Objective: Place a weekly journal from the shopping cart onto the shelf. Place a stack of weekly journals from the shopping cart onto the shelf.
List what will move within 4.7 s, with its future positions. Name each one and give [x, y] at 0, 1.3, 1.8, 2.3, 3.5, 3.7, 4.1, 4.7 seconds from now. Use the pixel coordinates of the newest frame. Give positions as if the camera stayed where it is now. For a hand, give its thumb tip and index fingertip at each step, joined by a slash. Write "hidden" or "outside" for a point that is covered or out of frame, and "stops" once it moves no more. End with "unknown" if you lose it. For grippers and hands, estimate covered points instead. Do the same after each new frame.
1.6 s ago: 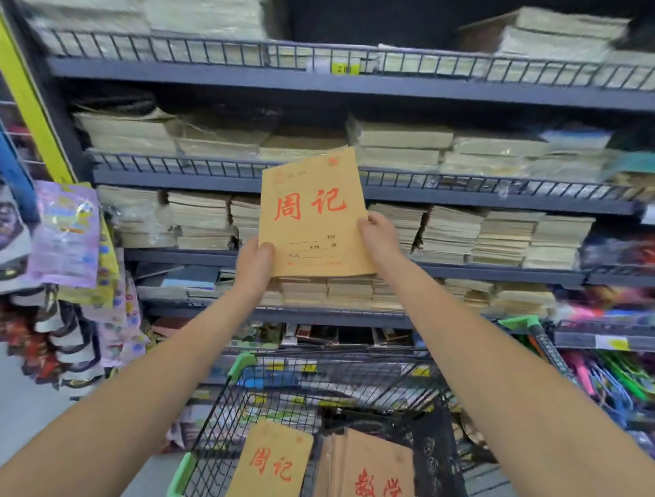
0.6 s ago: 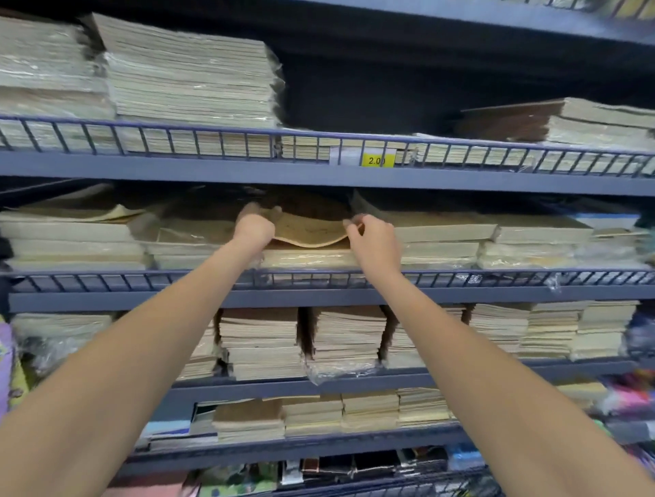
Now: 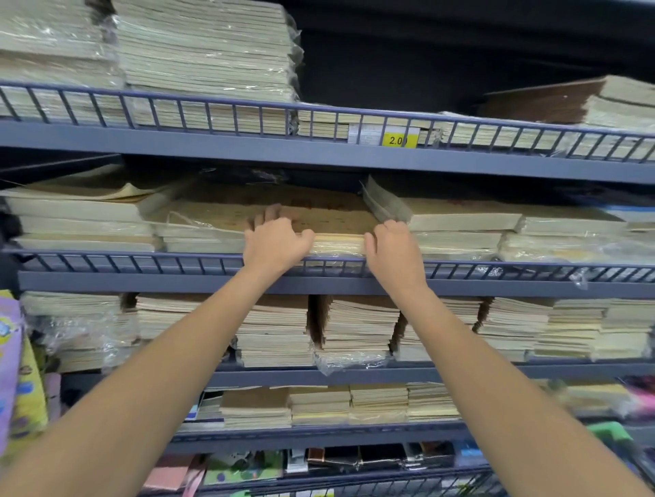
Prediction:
yellow weekly journal with red characters: [323, 216] [333, 227] hidden hidden hidden hidden hidden hidden
left hand: [305, 228]/[297, 222] [336, 334]/[329, 318] outside outside outside outside outside outside
right hand: [371, 227]/[375, 234] [393, 345]/[383, 336] outside outside outside outside outside outside

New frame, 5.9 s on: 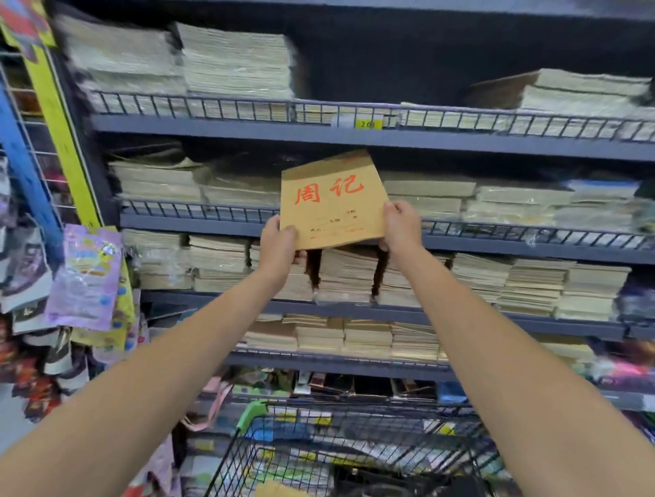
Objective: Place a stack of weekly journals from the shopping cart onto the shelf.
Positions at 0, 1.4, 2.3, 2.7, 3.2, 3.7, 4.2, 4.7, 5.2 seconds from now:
thin stack of yellow weekly journals: [333, 201] [320, 182] [321, 181] [323, 186] hidden hidden hidden hidden hidden
thin stack of yellow weekly journals: [281, 491] [281, 491] [281, 491] [281, 491] [281, 491] [281, 491] outside outside outside
left hand: [289, 229]/[294, 217] [313, 192]/[299, 184] [311, 203]/[305, 193] [318, 265]/[311, 249] [307, 391]/[307, 389] outside outside outside outside
right hand: [390, 204]/[379, 211] [348, 189]/[356, 192] [350, 214]/[355, 197] [357, 258]/[361, 244] [342, 387]/[341, 393] outside outside outside outside

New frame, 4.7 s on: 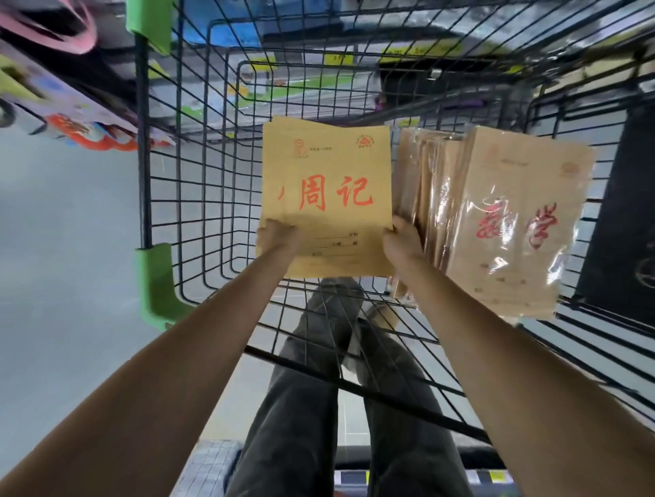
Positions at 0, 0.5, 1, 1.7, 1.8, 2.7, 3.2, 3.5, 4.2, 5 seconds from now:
thin stack of yellow weekly journals: [334, 201] [399, 242] hidden hidden hidden hidden hidden hidden hidden hidden
left hand: [288, 229]/[280, 227] [310, 240]/[312, 223] [481, 299]/[397, 230] unknown
right hand: [385, 231]/[386, 216] [462, 236]/[447, 232] unknown

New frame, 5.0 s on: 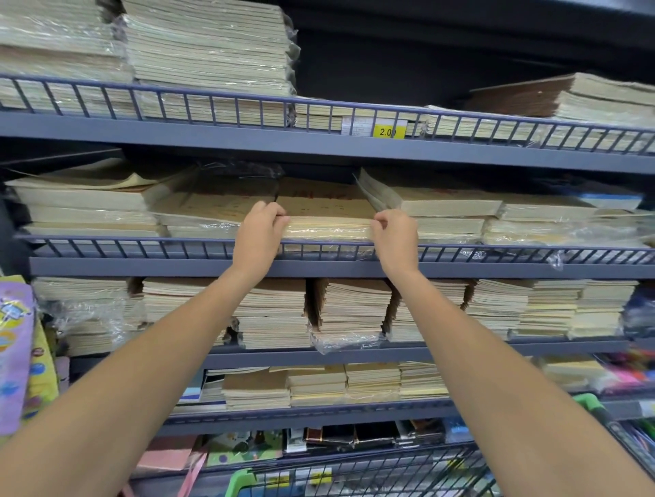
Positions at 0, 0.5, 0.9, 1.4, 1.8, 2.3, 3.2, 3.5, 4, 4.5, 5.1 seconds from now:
thin stack of yellow weekly journals: outside outside outside outside outside outside outside outside [393, 451] [385, 296] [330, 203]
left hand: [286, 215]/[285, 216] [287, 238]/[282, 216] [323, 353]/[329, 348] outside outside outside outside outside [353, 484]/[343, 472] [331, 320]/[321, 311] [288, 222]/[282, 203]
right hand: [380, 219]/[372, 218] [390, 237]/[385, 226] [371, 352]/[362, 348] outside outside outside outside outside [457, 468]/[446, 457] [468, 331]/[454, 310] [392, 217]/[384, 208]

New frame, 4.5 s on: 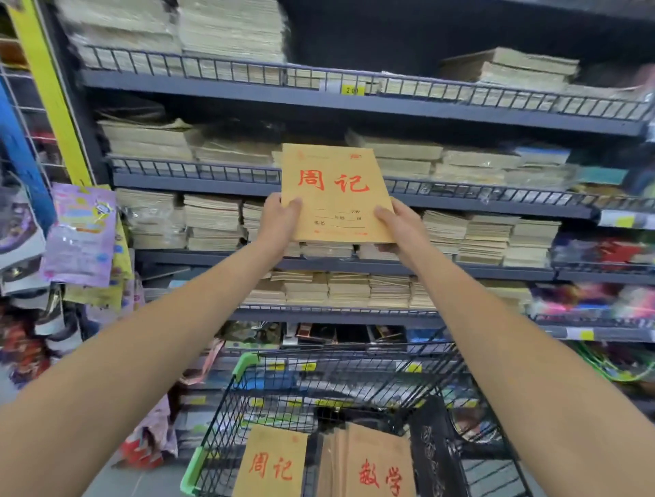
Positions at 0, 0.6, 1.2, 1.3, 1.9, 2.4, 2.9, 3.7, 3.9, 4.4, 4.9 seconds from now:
thin stack of yellow weekly journals: [335, 194] [311, 141] [310, 144] [310, 144] [311, 144] stops
left hand: [296, 196]/[293, 197] [279, 149]/[277, 138] [285, 144]/[282, 158] [290, 141]/[283, 161] [298, 149]/[288, 158] [307, 180]/[288, 161] [306, 289]/[301, 287] [260, 476]/[249, 475] outside/[237, 489] [253, 493]/[237, 486] [245, 495]/[244, 486]
right hand: [377, 209]/[375, 202] [349, 150]/[346, 144] [329, 145]/[342, 141] [331, 145]/[342, 149] [342, 156]/[341, 158] [341, 189]/[343, 177] [335, 278]/[334, 277] [306, 475]/[303, 478] [297, 495]/[299, 492] outside [309, 496]/outside

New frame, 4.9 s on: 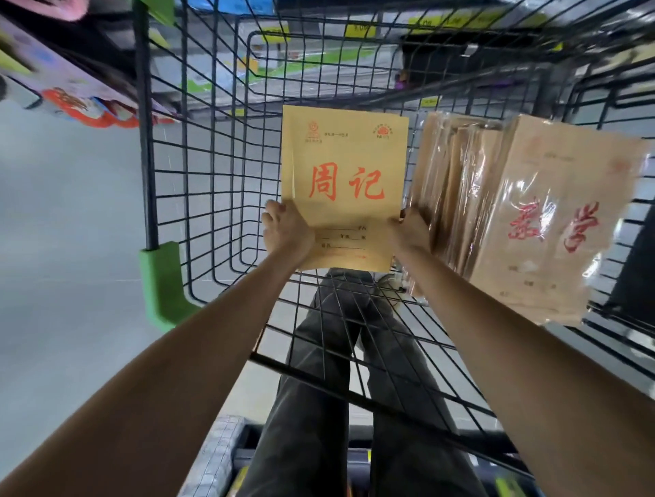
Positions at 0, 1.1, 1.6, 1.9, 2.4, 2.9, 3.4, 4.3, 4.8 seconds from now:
thin stack of yellow weekly journals: [343, 190] [571, 124] hidden hidden hidden hidden hidden hidden hidden
left hand: [293, 226]/[289, 206] [359, 279]/[357, 237] unknown
right hand: [396, 220]/[399, 213] outside unknown

